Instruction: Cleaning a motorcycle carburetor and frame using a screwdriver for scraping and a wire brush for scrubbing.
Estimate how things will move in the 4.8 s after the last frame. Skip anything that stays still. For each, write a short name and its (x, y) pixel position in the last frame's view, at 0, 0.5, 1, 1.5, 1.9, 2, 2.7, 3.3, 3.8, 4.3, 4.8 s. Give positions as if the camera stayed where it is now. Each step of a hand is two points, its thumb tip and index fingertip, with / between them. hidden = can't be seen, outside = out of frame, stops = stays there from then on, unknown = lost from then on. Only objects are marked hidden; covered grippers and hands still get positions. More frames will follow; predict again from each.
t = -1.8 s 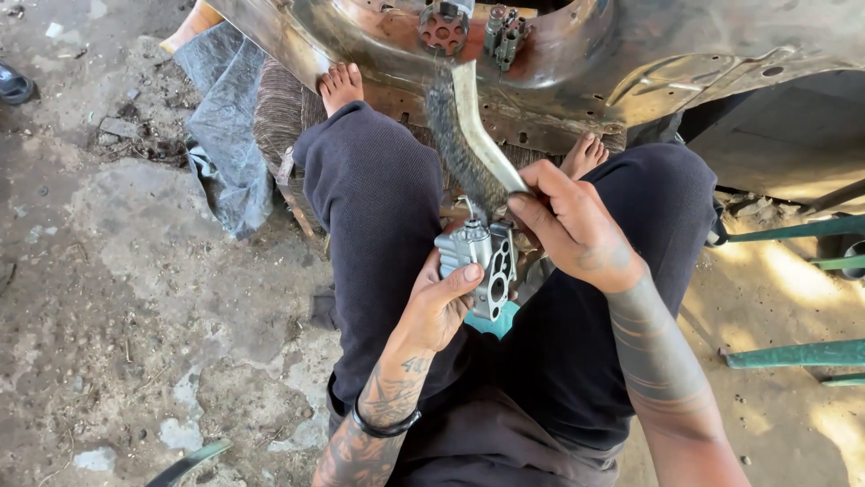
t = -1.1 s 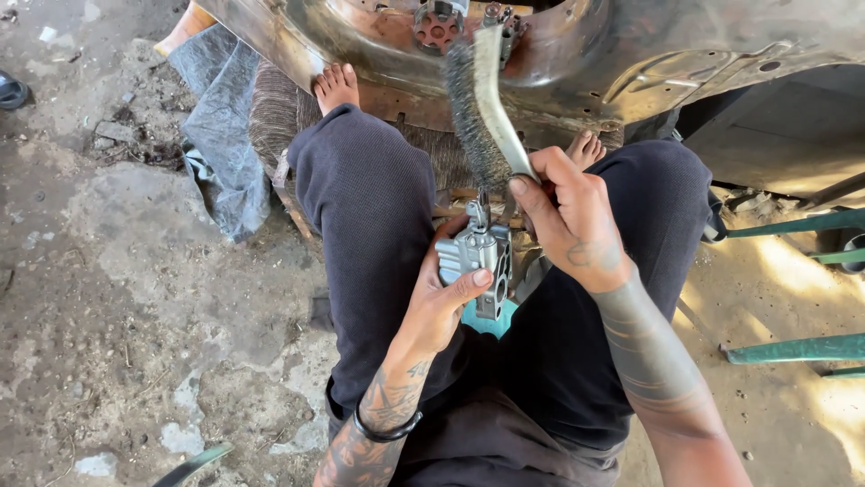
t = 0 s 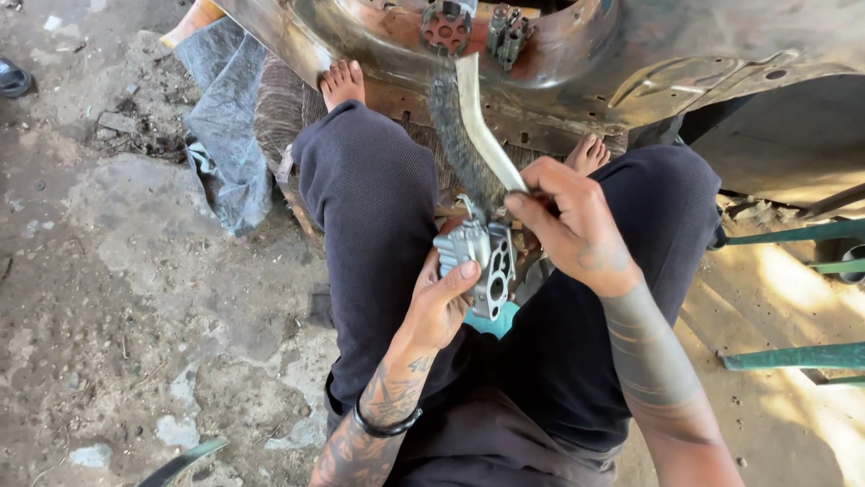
wire brush with red handle: (481, 149) (517, 136) (517, 120) (477, 150) (510, 125) (511, 139) (470, 160) (485, 157) (511, 125) (486, 137) (483, 157)
right hand: (512, 192)/(519, 204) (528, 188)/(531, 205) (537, 164)/(552, 175) (500, 194)/(520, 200) (529, 171)/(539, 182) (528, 186)/(523, 195) (503, 199)/(512, 209) (508, 209)/(518, 214) (526, 170)/(542, 181) (506, 181)/(527, 189) (507, 205)/(520, 212)

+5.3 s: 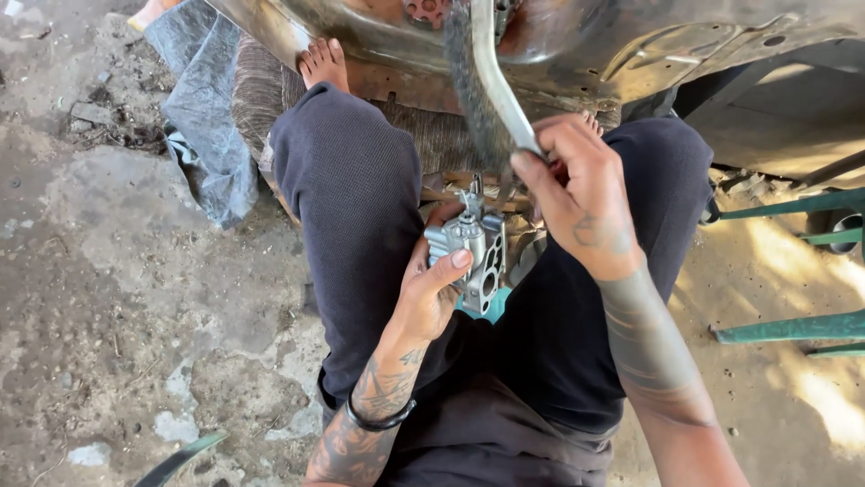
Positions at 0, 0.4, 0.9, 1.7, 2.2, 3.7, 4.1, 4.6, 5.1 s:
gray metal carburetor body: (470, 254) (483, 288) (476, 306) (476, 266) (483, 269) (452, 238) (473, 228) (484, 214) (479, 245)
wire brush with red handle: (497, 106) (577, 68) (560, 86) (555, 88) (561, 87) (561, 137) (559, 147) (585, 156) (604, 135)
left hand: (464, 253)/(460, 208) (460, 291)/(505, 222) (433, 339)/(522, 247) (517, 315)/(449, 208) (497, 275)/(463, 236) (487, 255)/(404, 204) (497, 255)/(433, 189) (426, 230)/(462, 195) (453, 255)/(473, 212)
right hand: (519, 153)/(540, 164) (588, 110)/(576, 123) (565, 119)/(559, 137) (559, 123)/(557, 151) (565, 125)/(568, 146) (489, 213)/(521, 181) (518, 202)/(556, 200) (532, 204)/(568, 202) (526, 194)/(566, 171)

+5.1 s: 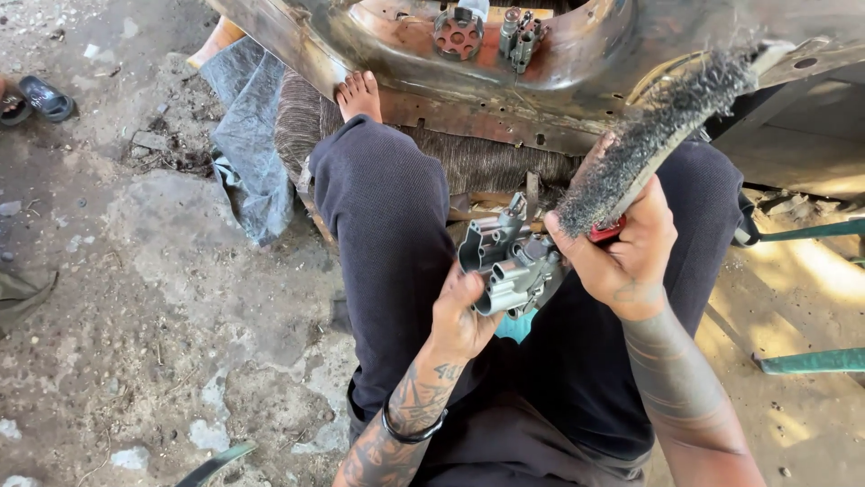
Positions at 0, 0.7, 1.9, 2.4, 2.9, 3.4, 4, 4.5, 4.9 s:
gray metal carburetor body: (508, 264) (490, 256) (493, 265) (488, 264) (487, 261) (487, 261) (482, 254) stops
wire brush with red handle: (632, 160) (575, 130) (557, 166) (531, 227) (542, 187) (519, 213) (509, 202) (529, 160) (516, 196)
left hand: (483, 273)/(502, 232) (496, 265)/(480, 217) (492, 254)/(484, 231) (488, 244)/(477, 226) (481, 237)/(477, 229) (476, 233)/(474, 236) (481, 241)/(468, 218) (493, 244)/(470, 220) (490, 241)/(465, 220)
right hand: (555, 215)/(595, 194) (541, 220)/(568, 182) (581, 180)/(580, 172) (545, 223)/(538, 213) (561, 186)/(564, 172) (540, 214)/(538, 198) (531, 212)/(535, 200) (552, 177)/(560, 169) (537, 208)/(544, 197)

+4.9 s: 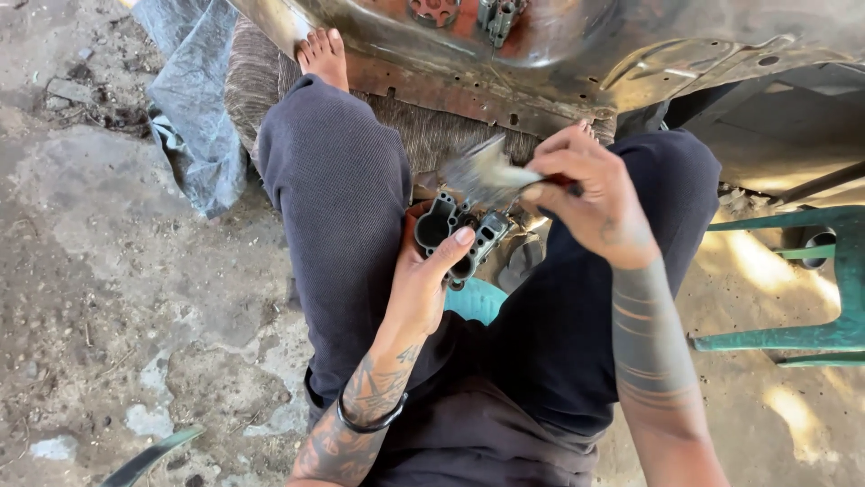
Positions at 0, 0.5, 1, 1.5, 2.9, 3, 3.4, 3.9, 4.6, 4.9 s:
wire brush with red handle: (497, 177) (502, 153) (495, 184) (490, 166) (481, 192) (506, 159) (516, 166) (482, 196) (482, 192) (489, 189)
left hand: (472, 224)/(444, 200) (474, 225)/(447, 207) (471, 225)/(452, 205) (466, 223)/(448, 201) (470, 226)/(450, 202) (466, 221)/(447, 198) (463, 227)/(447, 190) (471, 219)/(451, 203) (472, 214)/(462, 213) (471, 219)/(466, 223)
right hand: (519, 190)/(526, 179) (529, 161)/(535, 150) (511, 192)/(518, 177) (520, 171)/(526, 162) (509, 191)/(514, 178) (535, 167)/(543, 151) (535, 174)/(542, 155) (505, 195)/(509, 179) (510, 189)/(512, 170) (508, 187)/(512, 171)

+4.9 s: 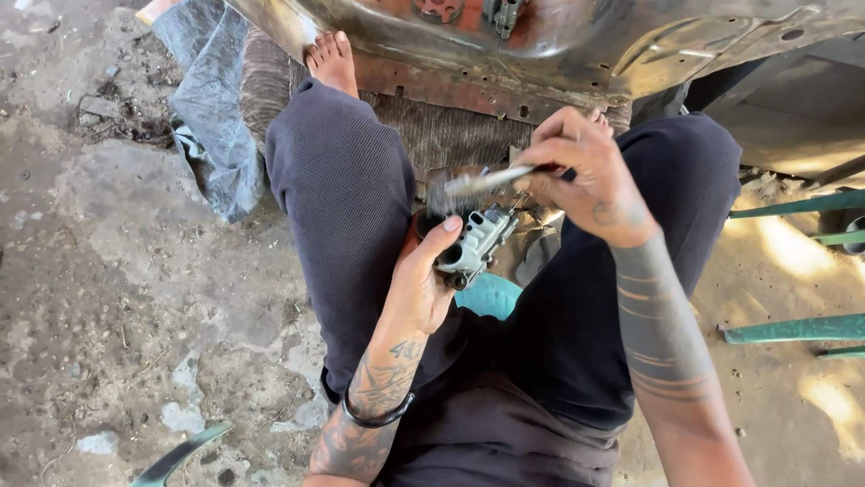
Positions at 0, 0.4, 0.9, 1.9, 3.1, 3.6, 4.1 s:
gray metal carburetor body: (468, 238) (466, 239) (487, 300) (492, 297) (478, 289) (487, 260) (473, 241)
wire brush with red handle: (489, 184) (503, 158) (535, 99) (519, 109) (517, 116) (524, 119) (526, 115)
left hand: (470, 214)/(466, 218) (451, 221)/(470, 212) (483, 313)/(475, 255) (485, 304)/(486, 252) (464, 303)/(465, 238) (454, 291)/(462, 217) (458, 288)/(448, 191)
right hand: (508, 181)/(512, 164) (528, 161)/(533, 147) (556, 129)/(552, 141) (547, 146)/(536, 149) (548, 148)/(544, 142) (553, 148)/(548, 140) (558, 147)/(553, 143)

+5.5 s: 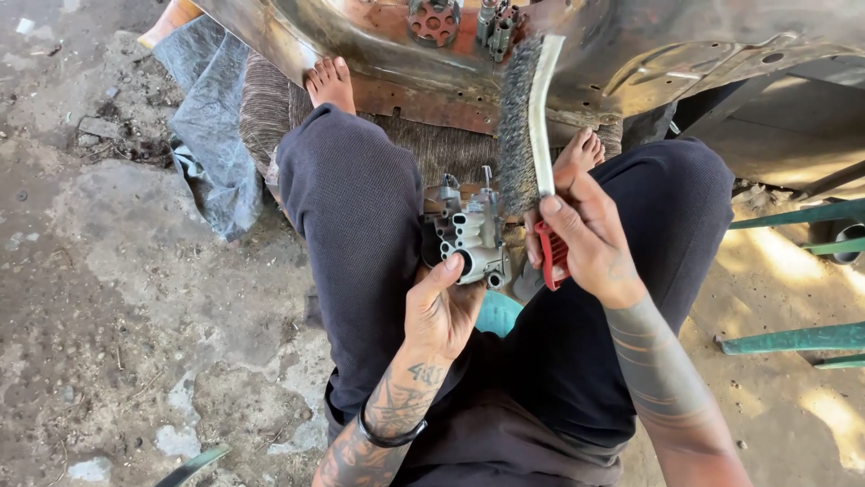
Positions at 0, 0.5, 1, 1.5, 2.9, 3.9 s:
gray metal carburetor body: (466, 241) (457, 238) (455, 234) (459, 236) (466, 250) (478, 257)
wire brush with red handle: (532, 156) (494, 178) (479, 184) (487, 187) (482, 200) (496, 169)
left hand: (463, 257)/(470, 237) (432, 236)/(455, 219) (434, 232)/(455, 219) (447, 233)/(460, 217) (443, 224)/(462, 220) (463, 235)/(465, 229)
right hand: (549, 197)/(537, 205) (510, 221)/(522, 224) (496, 226)/(513, 228) (505, 230)/(514, 224) (506, 233)/(512, 226) (499, 214)/(517, 209)

